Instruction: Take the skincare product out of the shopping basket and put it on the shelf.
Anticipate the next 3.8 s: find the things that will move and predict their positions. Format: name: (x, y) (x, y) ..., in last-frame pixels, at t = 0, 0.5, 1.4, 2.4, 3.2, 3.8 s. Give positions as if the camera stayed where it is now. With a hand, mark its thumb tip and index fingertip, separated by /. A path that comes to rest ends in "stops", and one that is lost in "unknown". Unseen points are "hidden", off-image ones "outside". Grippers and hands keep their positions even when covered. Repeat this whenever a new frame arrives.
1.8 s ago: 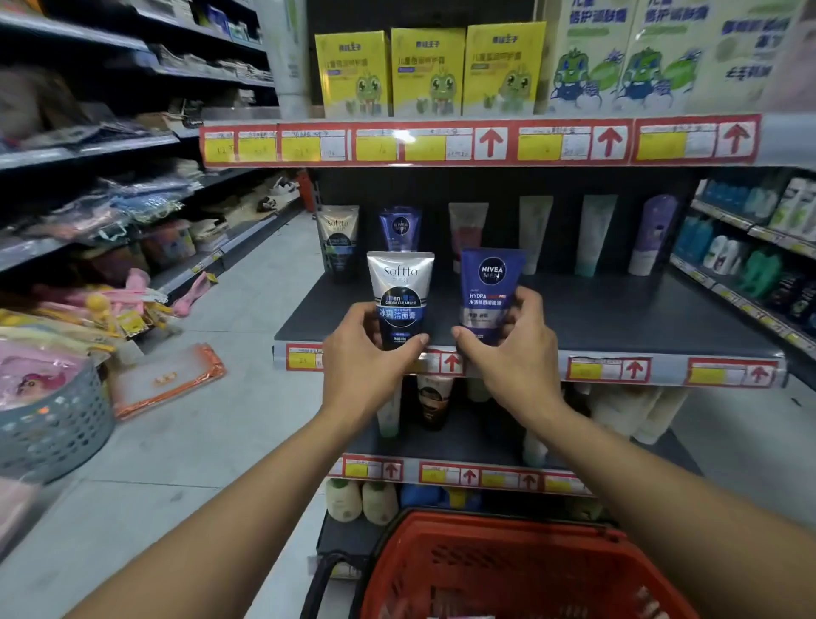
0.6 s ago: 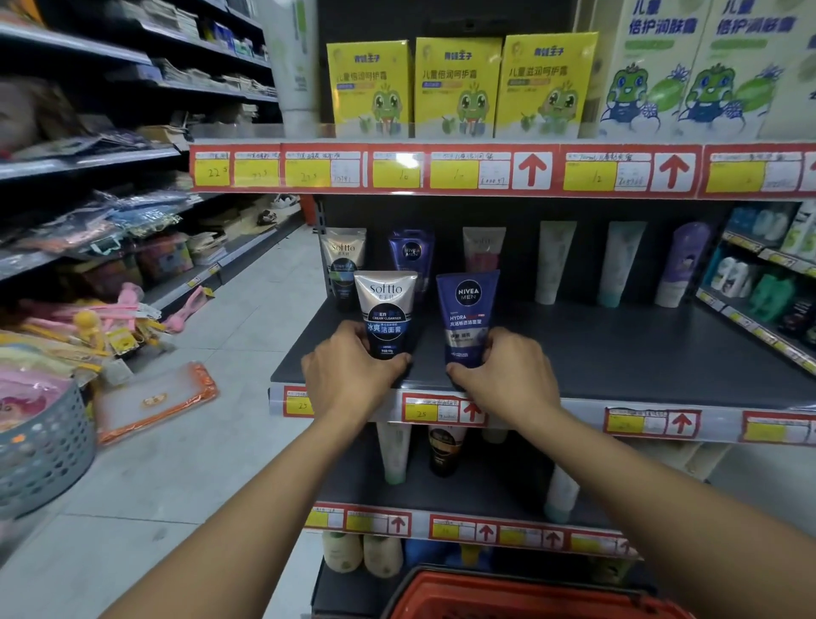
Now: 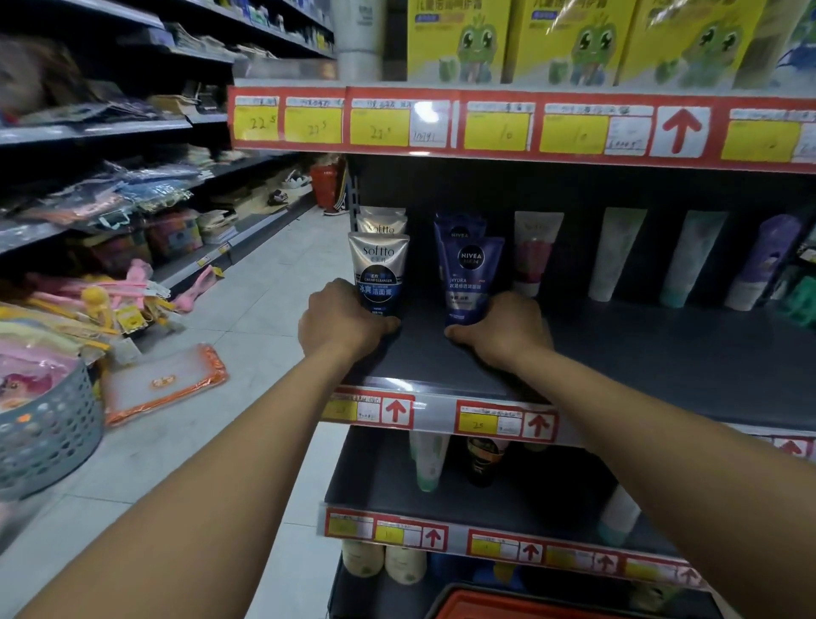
left hand: (403, 319)/(361, 302) (399, 305)/(360, 287) (398, 303)/(356, 285) (399, 304)/(355, 287) (396, 342)/(380, 317) (561, 468)/(540, 433)
right hand: (443, 329)/(476, 311) (439, 316)/(462, 305) (440, 313)/(460, 307) (438, 316)/(461, 310) (513, 341)/(514, 318) (619, 444)/(611, 419)

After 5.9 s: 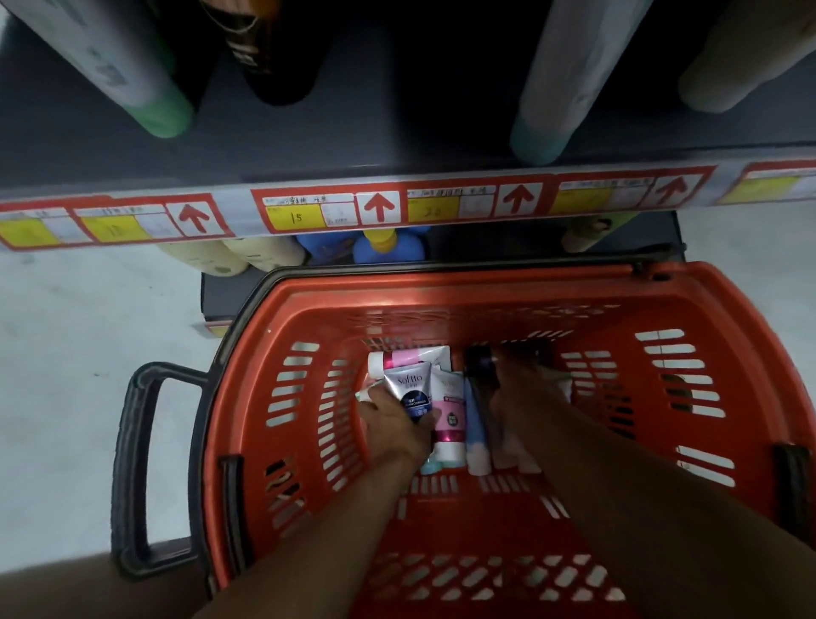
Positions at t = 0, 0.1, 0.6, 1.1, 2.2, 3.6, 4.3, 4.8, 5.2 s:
silver and black Softto tube: (412, 392) (412, 390) (412, 392) (422, 399) (105, 371) hidden hidden hidden hidden
blue Nivea Men tube: (507, 356) (508, 355) (527, 375) (539, 386) (422, 328) hidden hidden hidden hidden
left hand: (438, 415)/(386, 394) (435, 412)/(387, 390) (437, 402)/(385, 391) (460, 428)/(399, 394) (232, 436)/(56, 376) unknown
right hand: (495, 376)/(488, 363) (493, 349)/(494, 354) (487, 383)/(491, 394) (495, 403)/(511, 399) (332, 406)/(460, 289) unknown

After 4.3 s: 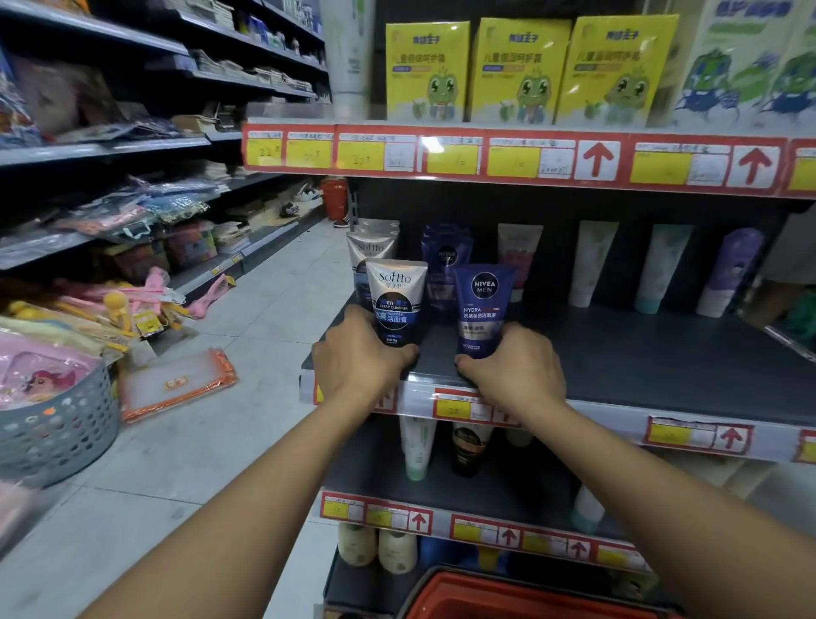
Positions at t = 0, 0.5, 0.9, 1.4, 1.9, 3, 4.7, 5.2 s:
silver and black Softto tube: (395, 301) (366, 284) (365, 281) (365, 281) (364, 280) (358, 285) stops
blue Nivea Men tube: (482, 308) (446, 289) (444, 287) (444, 286) (445, 285) (439, 292) stops
left hand: (421, 344)/(373, 324) (389, 327)/(344, 308) (385, 320)/(343, 302) (381, 320)/(344, 306) (380, 317)/(342, 304) (410, 365)/(385, 325) outside outside
right hand: (457, 355)/(489, 343) (419, 339)/(451, 327) (418, 333)/(449, 322) (421, 331)/(450, 325) (421, 330)/(449, 323) (506, 370)/(521, 353) outside unknown

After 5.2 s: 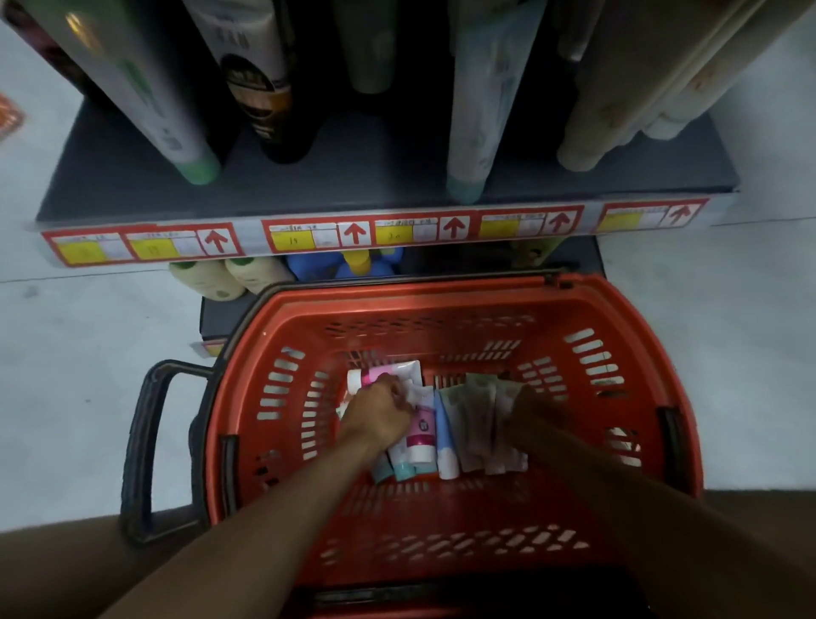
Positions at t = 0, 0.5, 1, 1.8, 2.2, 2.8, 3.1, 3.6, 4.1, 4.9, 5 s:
pink and white Softto tube: (422, 426) (423, 416) (416, 416) (432, 368) (418, 324) hidden hidden hidden hidden hidden hidden
pale green and white tube: (506, 415) (509, 415) (505, 410) (513, 334) (568, 292) outside hidden hidden hidden outside outside
left hand: (407, 401)/(402, 395) (449, 443)/(406, 415) (436, 449)/(413, 429) (446, 407)/(422, 368) (442, 380)/(412, 312) (474, 188)/outside unknown

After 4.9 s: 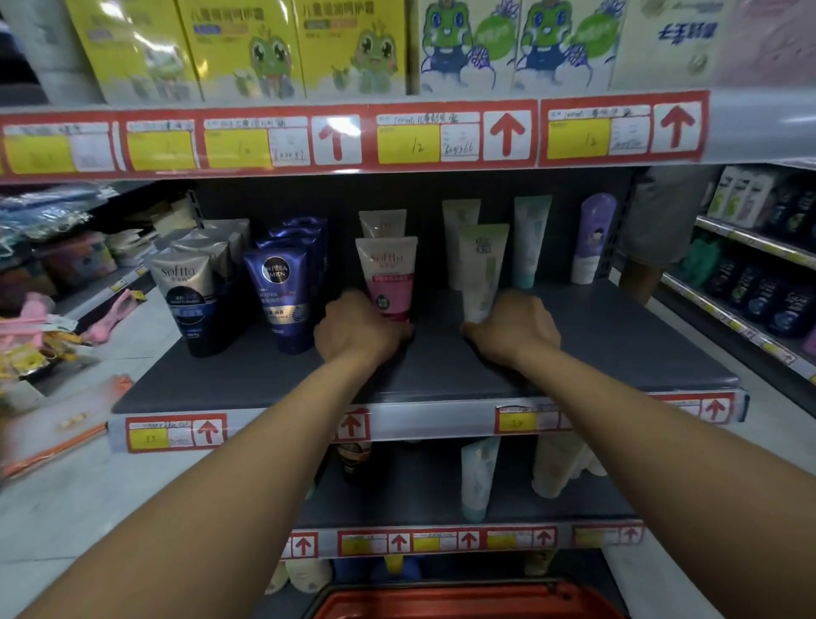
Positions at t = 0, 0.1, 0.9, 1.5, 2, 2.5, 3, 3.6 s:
pink and white Softto tube: (388, 278) (388, 271) (387, 255) (385, 252) (384, 253) (384, 260) stops
pale green and white tube: (481, 272) (478, 266) (464, 249) stops
left hand: (417, 326)/(371, 311) (415, 319)/(373, 303) (412, 293)/(376, 288) (409, 286)/(374, 277) (408, 290)/(376, 276) (402, 294)/(367, 287) (396, 336)/(385, 310) (421, 453)/(422, 421)
right hand: (459, 325)/(487, 314) (457, 317)/(487, 307) (446, 293)/(475, 296) (446, 291)/(472, 296) (446, 291)/(473, 294) (453, 308)/(484, 305) (485, 334)/(492, 305) (506, 436)/(505, 409)

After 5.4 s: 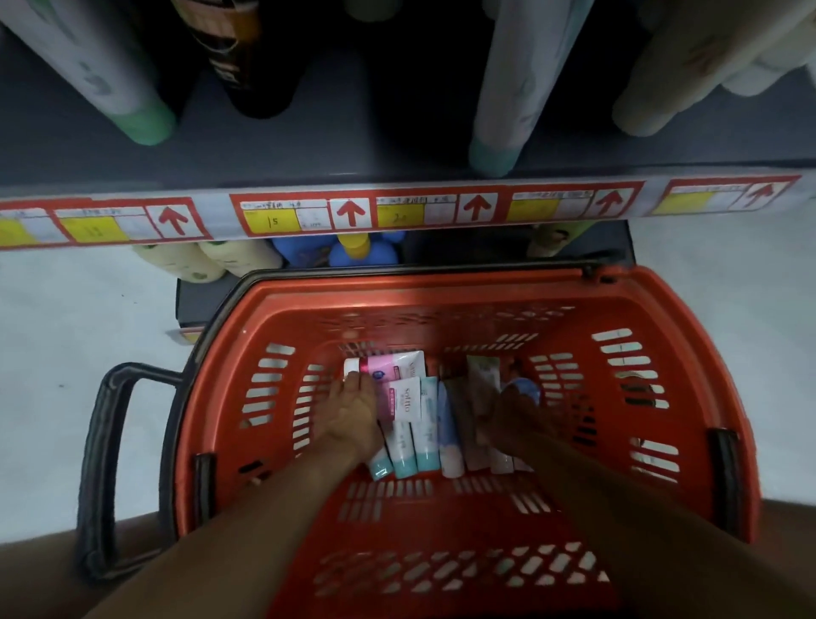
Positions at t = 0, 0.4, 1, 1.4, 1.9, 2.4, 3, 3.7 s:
pink and white Softto tube: (393, 400) (393, 399) (404, 401) (402, 392) (443, 372) (617, 243) hidden hidden
pale green and white tube: (485, 389) (483, 388) (481, 390) (496, 384) (550, 352) outside hidden hidden
left hand: (376, 421)/(367, 373) (368, 417)/(368, 376) (410, 435)/(377, 414) (415, 435)/(376, 424) (461, 436)/(405, 418) (670, 439)/(473, 322) unknown
right hand: (480, 419)/(490, 399) (479, 404)/(491, 379) (473, 421)/(498, 401) (482, 433)/(519, 400) (523, 420)/(575, 386) (706, 364)/(796, 300) unknown

